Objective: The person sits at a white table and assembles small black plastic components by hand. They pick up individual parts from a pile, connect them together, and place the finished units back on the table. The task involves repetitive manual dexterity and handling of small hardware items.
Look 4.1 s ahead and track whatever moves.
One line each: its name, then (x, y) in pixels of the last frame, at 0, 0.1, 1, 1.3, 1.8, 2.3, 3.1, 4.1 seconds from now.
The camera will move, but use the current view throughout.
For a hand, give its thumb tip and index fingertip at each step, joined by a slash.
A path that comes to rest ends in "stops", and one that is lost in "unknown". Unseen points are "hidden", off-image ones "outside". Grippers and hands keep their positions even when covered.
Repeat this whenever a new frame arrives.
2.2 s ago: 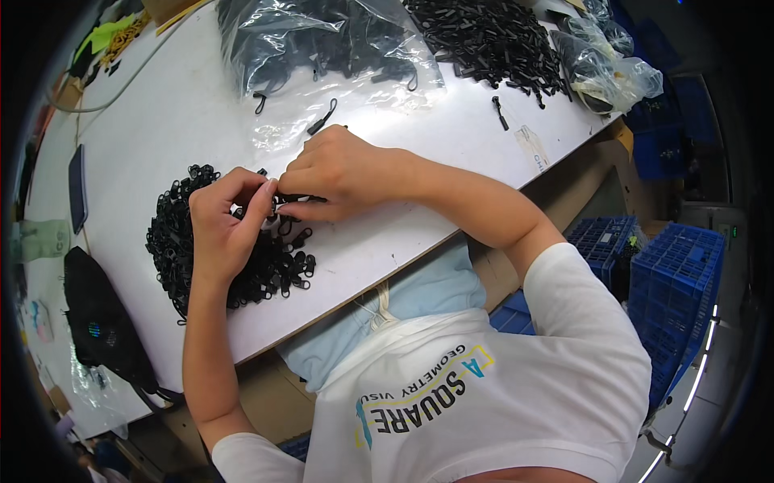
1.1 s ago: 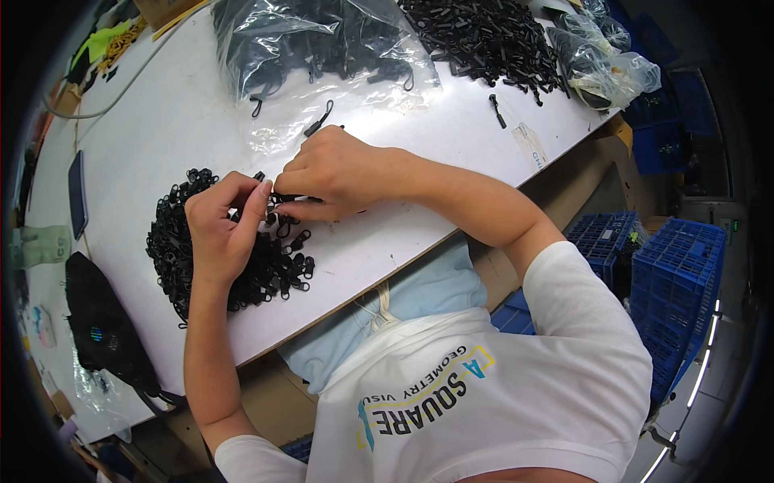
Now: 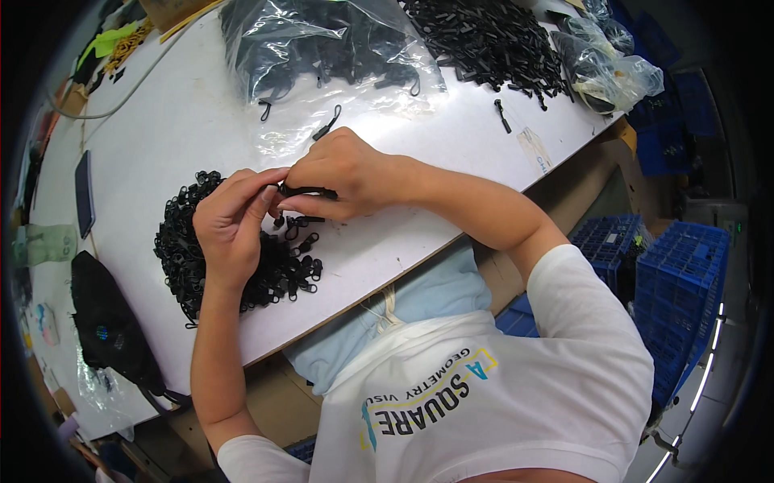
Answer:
black cord zipper pull: (305, 191) (304, 190) (304, 184) (303, 176) (299, 178) (303, 184) (295, 204) (278, 183)
black zipper slider: (277, 188) hidden hidden hidden hidden (279, 192) (271, 205) hidden
left hand: (275, 189)/(282, 171) (272, 191)/(278, 173) (274, 189)/(281, 167) (266, 189)/(278, 167) (269, 180)/(275, 166) (296, 199)/(288, 185) (268, 199)/(260, 198) (272, 184)/(265, 191)
right hand: (291, 210)/(304, 193) (292, 207)/(299, 190) (292, 198)/(288, 179) (289, 198)/(296, 182) (290, 184)/(299, 172) (291, 198)/(302, 182) (289, 216)/(303, 201) (286, 195)/(304, 190)

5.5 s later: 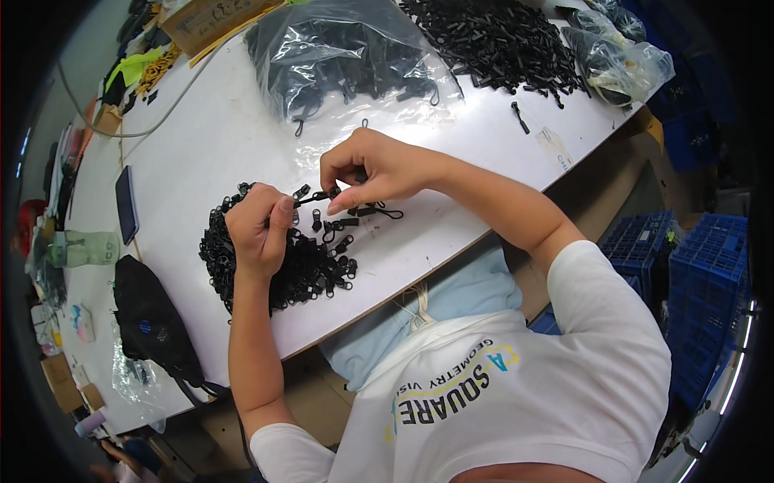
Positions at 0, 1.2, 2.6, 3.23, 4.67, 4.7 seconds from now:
black cord zipper pull: (323, 196) (417, 56) hidden hidden hidden hidden
black cord zipper pull: hidden hidden hidden (327, 176) (338, 194) (338, 194)
left hand: (283, 193)/(282, 213) (248, 197)/(263, 219) (299, 201)/(297, 187) (298, 204)/(293, 196) stops
right hand: (332, 216)/(339, 196) (424, 37)/(407, 55) (346, 167)/(328, 155) (348, 175)/(321, 151) (337, 177)/(346, 163) (337, 179)/(346, 164)

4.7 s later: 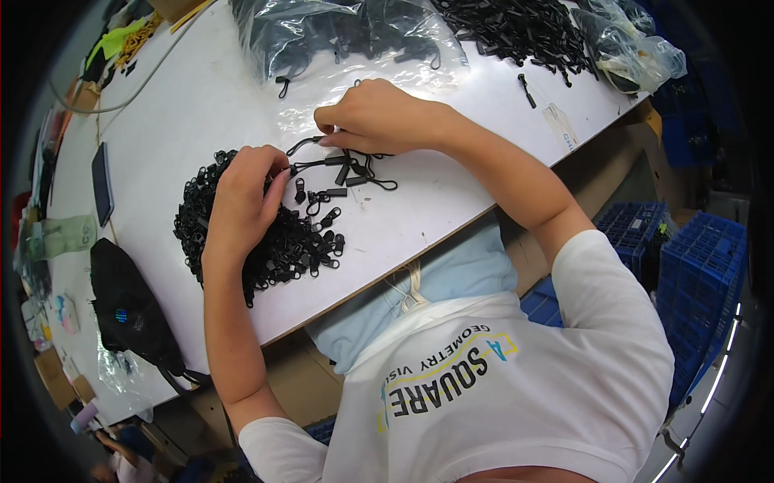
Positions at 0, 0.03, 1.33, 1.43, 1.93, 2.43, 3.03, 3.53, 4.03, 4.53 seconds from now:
black cord zipper pull: (324, 162) (324, 162) (320, 143) (320, 144) (316, 148) (318, 146) (319, 142) (297, 156) (300, 150) (312, 151)
black zipper slider: (291, 171) (291, 171) hidden hidden hidden hidden hidden (275, 155) hidden hidden
left hand: (282, 173)/(279, 164) (281, 174)/(279, 164) (298, 145)/(292, 137) (297, 145)/(290, 139) (297, 149)/(291, 145) (295, 148)/(289, 148) (288, 146)/(281, 144) (262, 150)/(260, 156) (295, 155)/(286, 159) (308, 150)/(300, 153)
right hand: (324, 144)/(334, 128) (324, 146)/(334, 129) (353, 118)/(356, 114) (350, 109)/(355, 110) (349, 115)/(353, 119) (336, 128)/(348, 125) (331, 142)/(327, 136) (307, 166)/(308, 151) (332, 170)/(314, 165) (327, 150)/(319, 146)

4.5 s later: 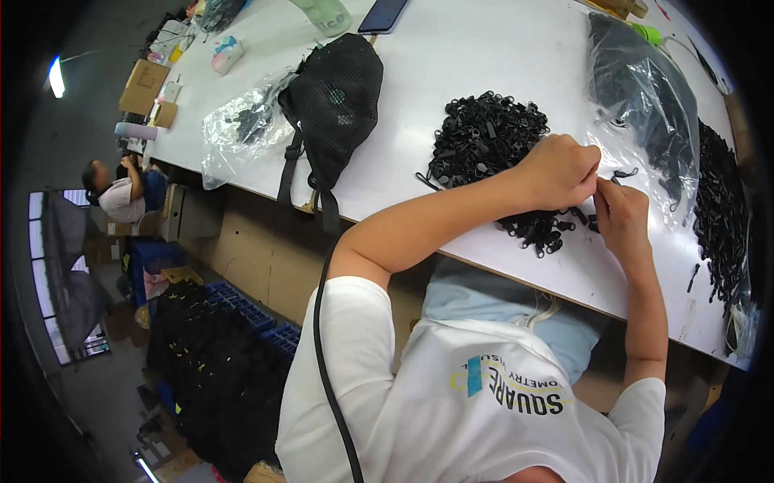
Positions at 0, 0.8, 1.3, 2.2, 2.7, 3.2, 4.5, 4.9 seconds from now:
black cord zipper pull: (596, 179) (605, 195) (614, 199) (602, 188) (611, 196) (608, 196) hidden hidden
left hand: (591, 175)/(585, 170) (599, 160)/(588, 167) (604, 175)/(608, 172) (594, 176)/(596, 170) (616, 206)/(609, 192) (604, 187)/(594, 177) (567, 147)/(555, 140) (568, 133)/(562, 127)
right hand: (595, 187)/(595, 179) (599, 192)/(605, 187) (605, 191)/(607, 190) (597, 189)/(605, 196) (600, 197)/(606, 202) (601, 196)/(602, 200) (690, 154)/(677, 148) (607, 172)/(602, 151)

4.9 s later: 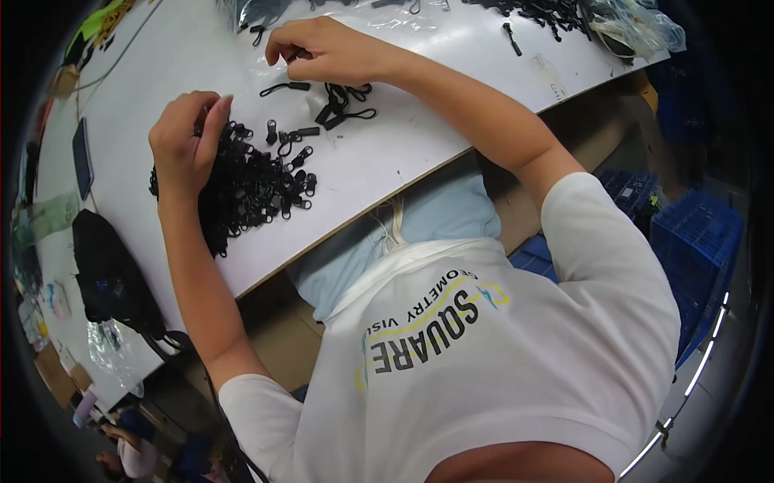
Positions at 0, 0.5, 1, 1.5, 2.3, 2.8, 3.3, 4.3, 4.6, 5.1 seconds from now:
black cord zipper pull: (288, 87) (288, 87) (274, 103) (273, 51) (269, 87) (267, 107) (267, 111) (274, 112) (287, 113) (291, 105)
black zipper slider: hidden hidden hidden (252, 114) (261, 112) (257, 112) (261, 110) (265, 106) (267, 104) hidden
left hand: (222, 97)/(216, 97) (247, 133)/(239, 109) (240, 138)/(239, 124) (238, 115)/(236, 105) (249, 110)/(246, 111) (248, 110)/(246, 109) (256, 103)/(253, 108) (258, 98)/(265, 129) (259, 93)/(270, 98) (262, 96)/(273, 88)
right hand: (296, 69)/(278, 59) (289, 78)/(284, 73) (288, 114)/(285, 90) (279, 54)/(288, 56) (288, 104)/(303, 95) (282, 115)/(274, 107) (281, 118)/(287, 108) (278, 126)/(296, 106) (283, 128)/(304, 107) (284, 123)/(301, 107)

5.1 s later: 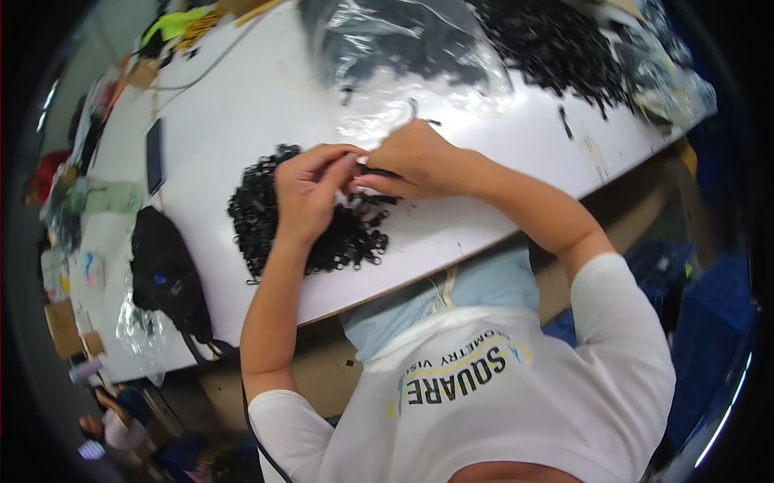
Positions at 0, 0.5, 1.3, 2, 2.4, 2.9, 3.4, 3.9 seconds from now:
black cord zipper pull: (375, 171) (386, 159) (387, 153) (401, 160) (396, 162) (384, 165) (352, 168) hidden
black zipper slider: hidden hidden hidden hidden hidden (358, 166) (331, 171) hidden
left hand: (350, 157)/(360, 151) (363, 162)/(363, 154) (364, 161)/(366, 148) (379, 163)/(375, 158) (386, 170)/(374, 162) (360, 164)/(356, 159) (314, 170)/(306, 177) (313, 164)/(309, 154)
right hand: (365, 185)/(381, 173) (377, 165)/(384, 161) (380, 160)/(384, 155) (385, 165)/(399, 160) (382, 173)/(391, 166) (377, 173)/(382, 168) (359, 182)/(376, 167) (530, 45)/(534, 48)

